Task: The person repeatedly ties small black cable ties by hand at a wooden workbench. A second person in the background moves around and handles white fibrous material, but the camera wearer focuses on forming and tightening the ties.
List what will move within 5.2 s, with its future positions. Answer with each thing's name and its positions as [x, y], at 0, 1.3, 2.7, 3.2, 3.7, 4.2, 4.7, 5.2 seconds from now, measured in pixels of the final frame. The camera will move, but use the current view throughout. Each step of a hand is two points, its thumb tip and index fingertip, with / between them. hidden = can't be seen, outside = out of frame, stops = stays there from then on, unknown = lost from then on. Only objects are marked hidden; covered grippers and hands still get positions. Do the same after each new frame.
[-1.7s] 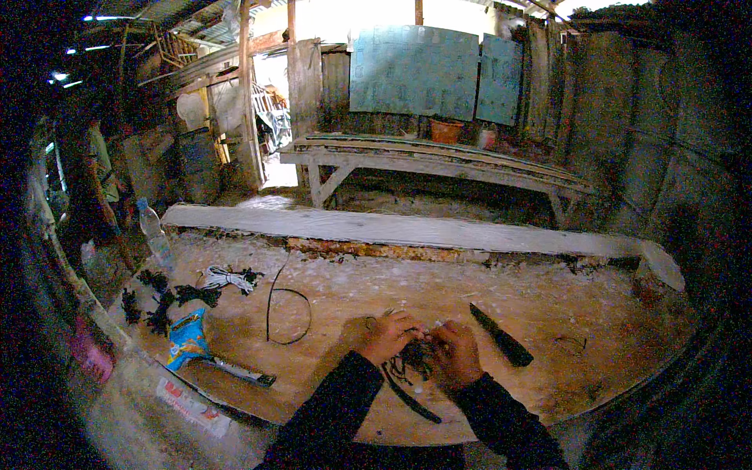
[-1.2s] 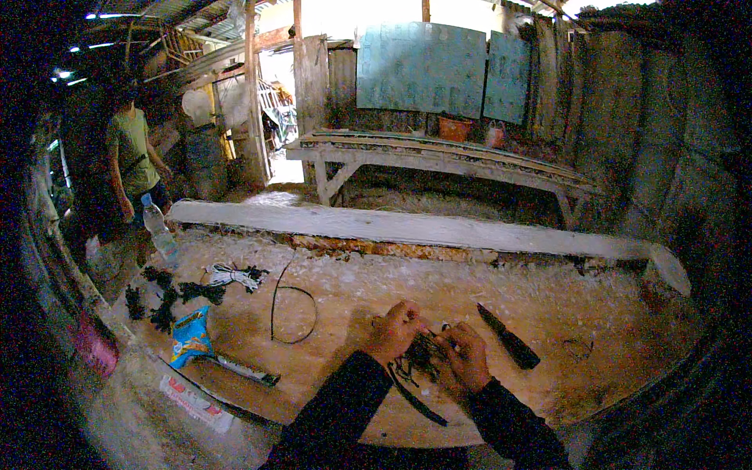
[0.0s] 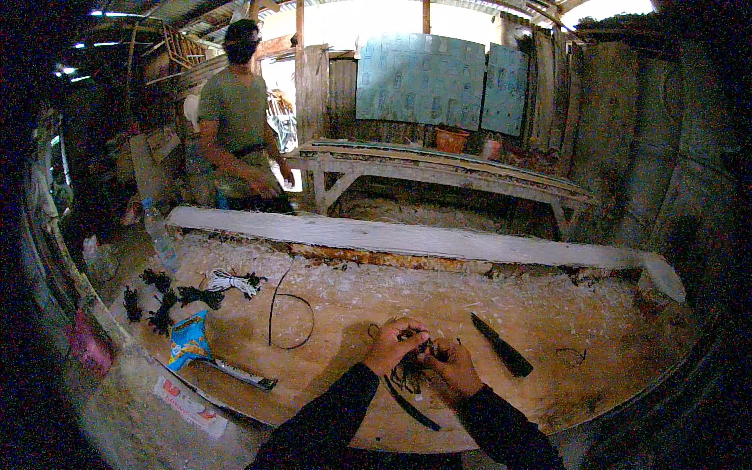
short black tie strip: [425, 343] [423, 332] [429, 316] [430, 316] [440, 338] [416, 322] [404, 331] [424, 329]
left hand: [425, 336]/[423, 333] [419, 316]/[416, 318] [413, 319]/[413, 315] [417, 320]/[405, 299] [436, 359]/[437, 331] [394, 319]/[386, 315] [388, 320]/[385, 314] [416, 332]/[413, 328]
right hand: [421, 356]/[425, 356] [424, 344]/[424, 347] [470, 321]/[463, 314] [448, 330]/[454, 314] [457, 321]/[458, 309] [434, 332]/[443, 328] [419, 355]/[415, 353] [436, 335]/[446, 334]

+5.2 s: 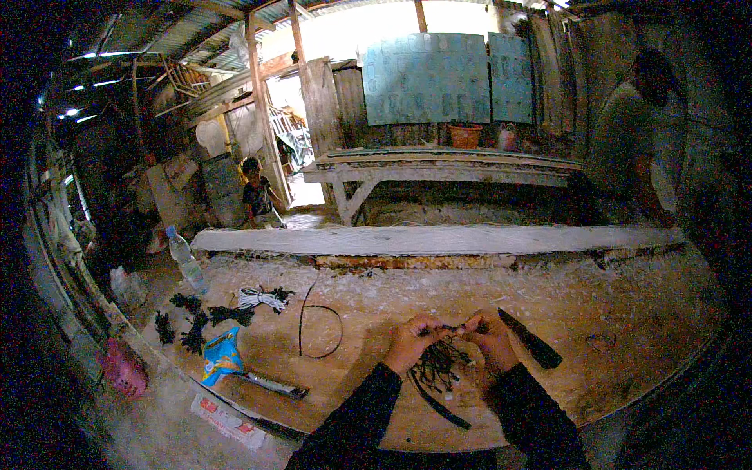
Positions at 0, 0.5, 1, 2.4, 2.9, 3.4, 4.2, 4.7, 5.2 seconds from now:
short black tie strip: [450, 328] [466, 328] [417, 326] [458, 326] [418, 329] [448, 331] [426, 327] [440, 334] [469, 343]
left hand: [443, 332]/[440, 328] [454, 345]/[447, 341] [409, 313]/[406, 309] [442, 333]/[435, 333] [412, 317]/[410, 316] [444, 336]/[440, 333] [413, 315]/[409, 312] [431, 329]/[430, 325] [462, 370]/[461, 367]
right hand: [462, 333]/[472, 331] [486, 314]/[487, 300] [430, 365]/[425, 356] [474, 321]/[476, 314] [433, 368]/[428, 359] [456, 338]/[464, 334] [441, 353]/[439, 345] [446, 356]/[448, 350] [477, 324]/[479, 317]

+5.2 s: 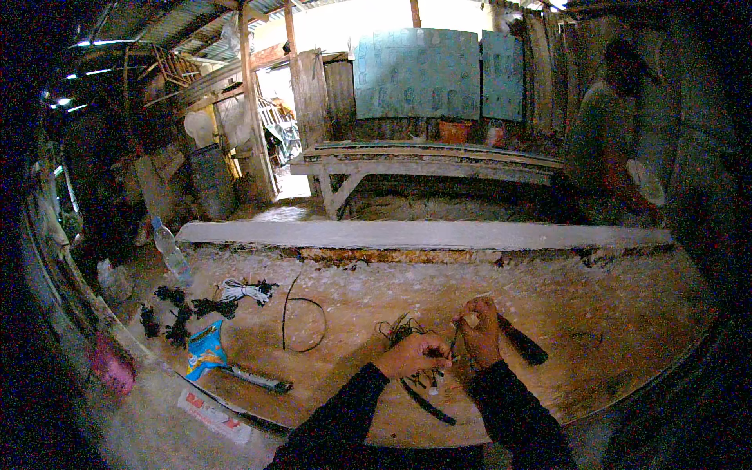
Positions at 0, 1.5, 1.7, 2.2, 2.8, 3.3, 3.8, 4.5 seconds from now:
short black tie strip: [454, 338] [415, 337] [440, 326] [435, 321] [408, 329] [452, 334] [451, 332] [408, 332]
left hand: [447, 365]/[446, 363] [414, 324]/[411, 321] [433, 340]/[431, 334] [428, 322]/[419, 320] [401, 316]/[401, 312] [441, 346]/[439, 341] [445, 349]/[442, 346] [403, 316]/[401, 314]
right hand: [462, 319]/[465, 312] [416, 362]/[420, 361] [453, 327]/[457, 326] [457, 322]/[455, 313] [414, 362]/[415, 356] [457, 322]/[465, 320] [462, 315]/[465, 312] [417, 361]/[415, 355]

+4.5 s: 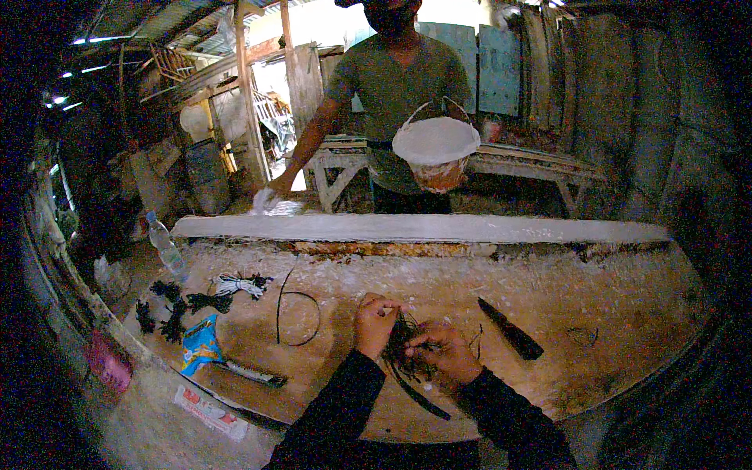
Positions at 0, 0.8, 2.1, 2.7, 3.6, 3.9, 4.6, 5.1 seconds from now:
short black tie strip: [402, 325] [454, 328] [366, 296] hidden hidden hidden hidden hidden
left hand: [398, 309]/[395, 307] [452, 353]/[449, 351] [346, 294]/[346, 294] [318, 310]/[306, 295] [263, 331]/[265, 320] [277, 339]/[279, 331] [281, 343]/[281, 342] [283, 351]/[283, 348]
right hand: [411, 355]/[409, 349] [457, 312]/[457, 303] [422, 342]/[429, 340] [440, 324]/[446, 323] [433, 330]/[439, 331] stops

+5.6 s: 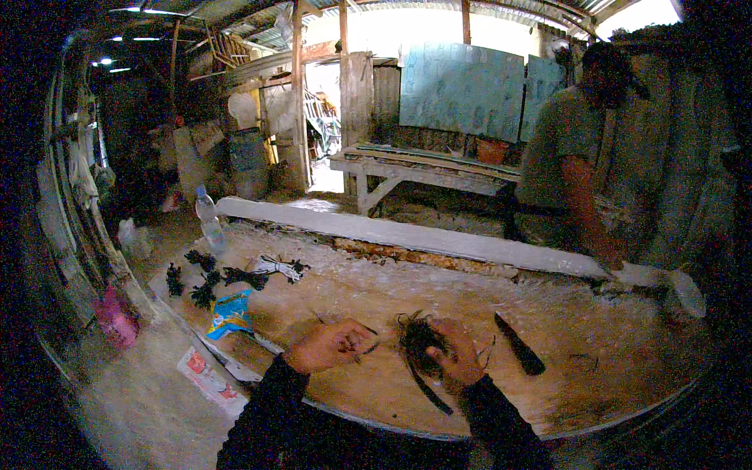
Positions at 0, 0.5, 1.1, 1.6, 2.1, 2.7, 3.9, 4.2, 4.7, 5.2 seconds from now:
long black tie strip: [362, 329] [422, 352] [403, 303] [383, 305] [383, 309] [375, 307] [381, 302] stops
left hand: [360, 354]/[367, 337] [421, 327]/[425, 315] [368, 287]/[365, 280] [352, 284]/[348, 279] [340, 280]/[336, 277] [328, 279]/[323, 273] [330, 279]/[326, 271] [330, 280]/[326, 268] [326, 283]/[320, 271] [322, 283]/[314, 273]
right hand: [428, 351]/[432, 326] [436, 355]/[422, 352] [444, 335]/[437, 341] [436, 352]/[433, 348] [438, 354]/[433, 350] [437, 360]/[435, 355] [457, 347]/[453, 344] [459, 346]/[454, 342] [457, 346]/[455, 344] [457, 342]/[460, 339]

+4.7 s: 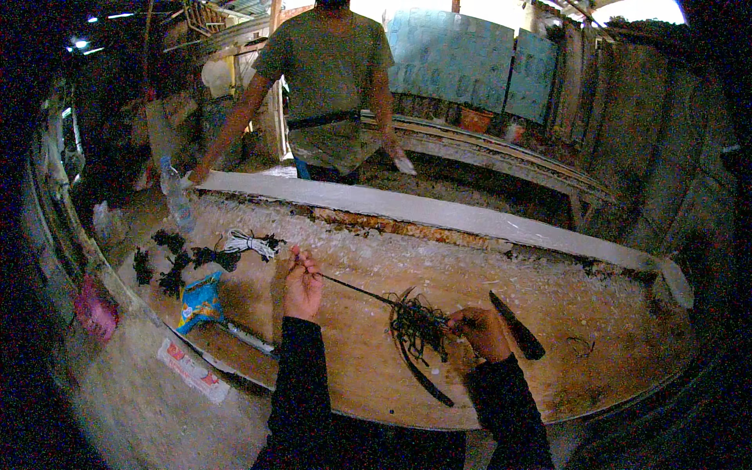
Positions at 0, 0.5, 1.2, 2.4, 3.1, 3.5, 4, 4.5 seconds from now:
long black tie strip: [378, 297] [379, 296] [386, 293] [389, 289] [393, 289] [393, 289] [393, 290] [377, 330]
left hand: [304, 261]/[297, 247] [299, 261]/[291, 249] [299, 259]/[292, 248] [302, 260]/[296, 248] [303, 262]/[297, 251] [302, 261]/[296, 250] [303, 261]/[296, 251] [324, 262]/[321, 254]
right hand: [453, 330]/[450, 327] [454, 327]/[457, 322] [461, 319]/[460, 311] [471, 306]/[471, 306] [475, 302]/[476, 302] [476, 301]/[476, 302] [476, 303]/[478, 303] [464, 322]/[463, 319]

